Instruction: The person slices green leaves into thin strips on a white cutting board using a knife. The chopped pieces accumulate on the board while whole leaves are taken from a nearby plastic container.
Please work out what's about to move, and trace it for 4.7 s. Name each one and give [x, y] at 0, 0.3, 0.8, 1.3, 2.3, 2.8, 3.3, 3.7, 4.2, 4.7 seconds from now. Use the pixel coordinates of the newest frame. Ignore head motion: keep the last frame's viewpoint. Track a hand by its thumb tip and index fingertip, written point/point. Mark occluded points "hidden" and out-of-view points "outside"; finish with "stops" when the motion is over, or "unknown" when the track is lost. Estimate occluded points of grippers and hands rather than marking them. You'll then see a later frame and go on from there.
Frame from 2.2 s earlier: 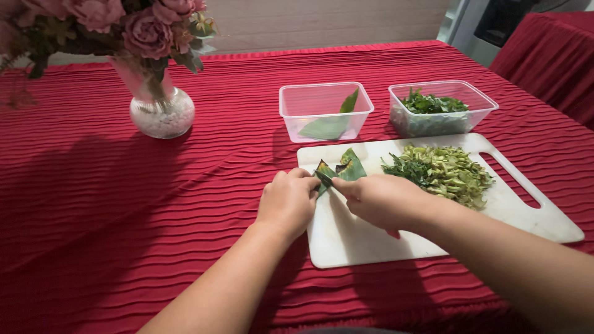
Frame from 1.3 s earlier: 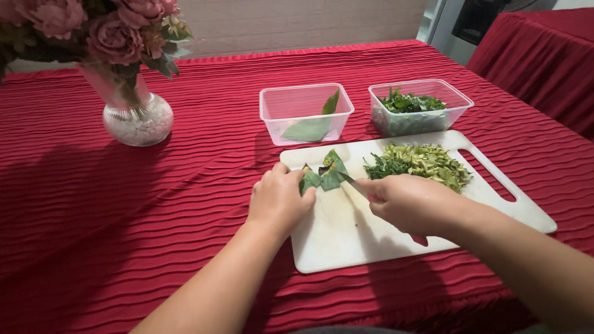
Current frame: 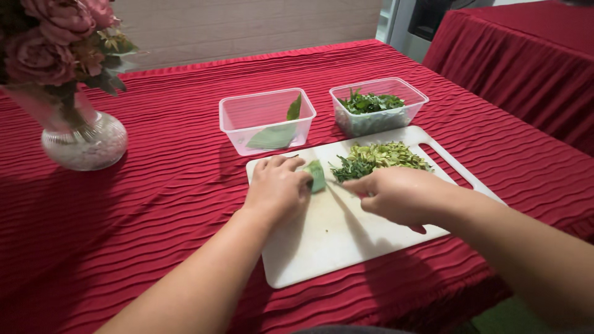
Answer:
small red-handled knife: [360, 195] [362, 191] [359, 206] [356, 204] [347, 204] [358, 214] [370, 200] [352, 212] [348, 211] [343, 200]
green leaf section: [312, 177] [320, 183] [321, 189] stops
left hand: [305, 190]/[308, 181] [329, 198]/[321, 188] [328, 209]/[318, 204] [332, 212]/[325, 190] [332, 212]/[325, 190] [330, 211]/[321, 189] [328, 210]/[318, 192] [328, 211]/[320, 192] [325, 210]/[320, 191] [324, 207]/[318, 192]
right hand: [366, 204]/[342, 184] [366, 202]/[353, 180] [360, 214]/[341, 185] [359, 215]/[337, 185] [360, 214]/[336, 188] [364, 231]/[345, 196] [367, 212]/[358, 182] [354, 223]/[336, 189] [355, 220]/[334, 197] [346, 209]/[331, 183]

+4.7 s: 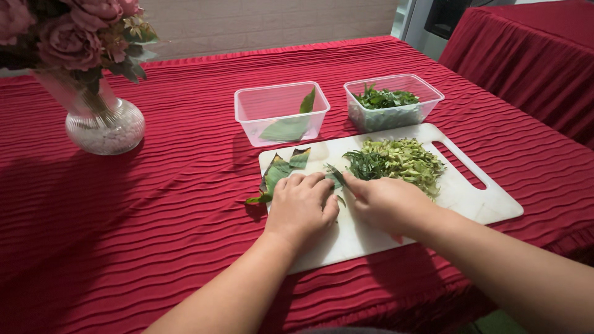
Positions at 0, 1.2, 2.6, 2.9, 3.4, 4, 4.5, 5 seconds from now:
small red-handled knife: [355, 191] [346, 197] [376, 227] [389, 193] [357, 199] [352, 200] [355, 200] [342, 191]
green leaf section: [330, 181] [326, 181] [317, 177] [323, 178] stops
left hand: [334, 198]/[329, 183] [331, 196]/[325, 187] [314, 194]/[315, 176] [322, 196]/[324, 184] [324, 200]/[327, 182] stops
right hand: [358, 200]/[343, 174] [354, 207]/[336, 180] [401, 244]/[368, 223] [389, 204]/[379, 185] [363, 212]/[350, 189] [360, 212]/[348, 193] [361, 213]/[350, 187] [348, 203]/[337, 185]

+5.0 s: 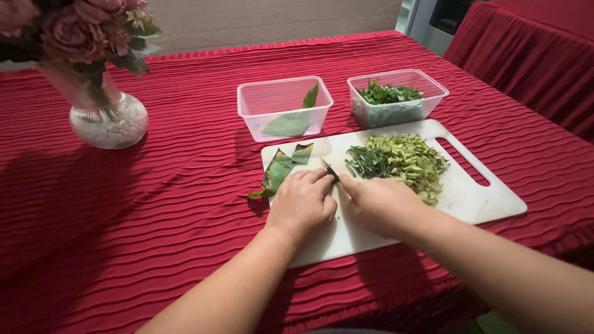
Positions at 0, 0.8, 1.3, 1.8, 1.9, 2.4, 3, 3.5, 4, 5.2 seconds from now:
small red-handled knife: [344, 186] [358, 198] [344, 191] [362, 186] [366, 186] [350, 188] [357, 196] [363, 192] [347, 185] [353, 192]
right hand: [351, 198]/[340, 181] [362, 210]/[351, 185] [346, 203]/[337, 185] [361, 192]/[356, 176] [367, 199]/[359, 175] [356, 201]/[342, 180] [363, 210]/[349, 187] [368, 207]/[362, 179] [356, 201]/[341, 178] [360, 208]/[345, 179]

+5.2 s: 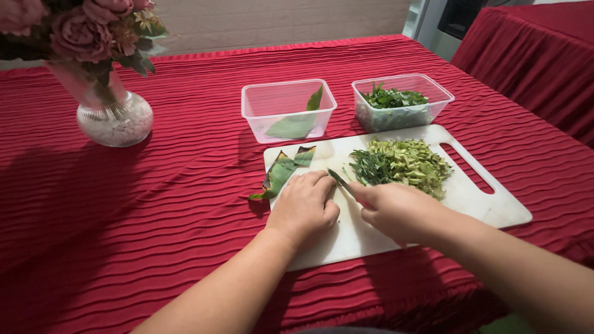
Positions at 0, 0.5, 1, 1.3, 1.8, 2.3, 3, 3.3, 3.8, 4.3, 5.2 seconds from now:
small red-handled knife: [356, 196] [361, 207] [362, 198] [353, 194] [357, 202] [358, 202] [349, 198] [352, 199] [353, 202] [338, 188] [357, 200]
left hand: [330, 200]/[331, 183] [328, 199]/[327, 180] [328, 201]/[329, 180] [329, 200]/[330, 179] [328, 199]/[327, 180] [327, 197]/[324, 182] [326, 197]/[325, 179] [326, 198]/[324, 184] [324, 195]/[323, 186] [323, 198]/[323, 184] [320, 170]/[316, 152]
right hand: [363, 213]/[348, 183] [366, 222]/[351, 189] [370, 213]/[359, 186] [365, 212]/[349, 191] [367, 224]/[353, 192] [361, 219]/[349, 187] [349, 208]/[341, 187] [359, 213]/[349, 192] [358, 218]/[347, 190] [335, 201]/[327, 188] [364, 217]/[352, 185]

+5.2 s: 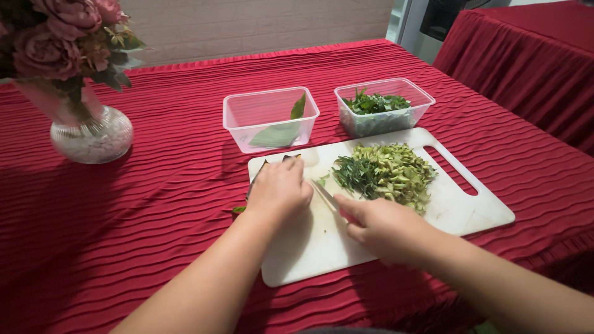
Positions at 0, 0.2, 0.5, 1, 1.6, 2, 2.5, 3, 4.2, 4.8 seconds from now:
small red-handled knife: [341, 211] [352, 201] [344, 203] [330, 195] [345, 196] [341, 213] [329, 198] [344, 195] [341, 207] [331, 202]
small brown-edged leaf piece: [291, 160] [302, 170] [314, 186] [315, 189] stops
left hand: [303, 181]/[298, 163] [311, 193]/[308, 184] [319, 204]/[322, 193] [316, 209]/[320, 193] [312, 211]/[317, 193] stops
right hand: [348, 227]/[335, 195] [353, 213]/[345, 185] [349, 221]/[338, 191] [341, 210]/[329, 189] [344, 202]/[337, 183] [346, 228]/[331, 196] [341, 218]/[328, 198] [345, 212]/[333, 184] [344, 222]/[334, 195] [335, 222]/[322, 199]

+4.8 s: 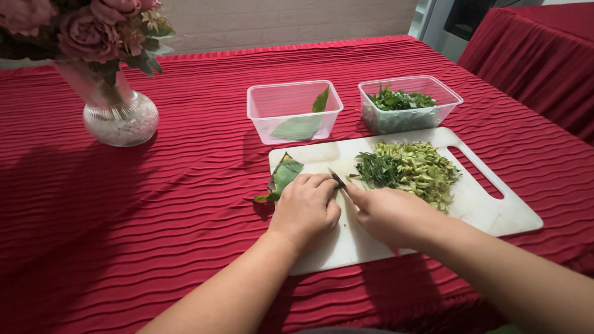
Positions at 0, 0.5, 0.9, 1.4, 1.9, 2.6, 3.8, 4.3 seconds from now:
small red-handled knife: [352, 195] [357, 201] [364, 197] [347, 191] [364, 194] [345, 192] [353, 204] [344, 195]
right hand: [356, 214]/[343, 192] [367, 224]/[351, 194] [370, 211]/[358, 180] [351, 204]/[338, 179] [362, 204]/[351, 173] [354, 207]/[339, 183] [357, 221]/[344, 189] [347, 211]/[339, 190]

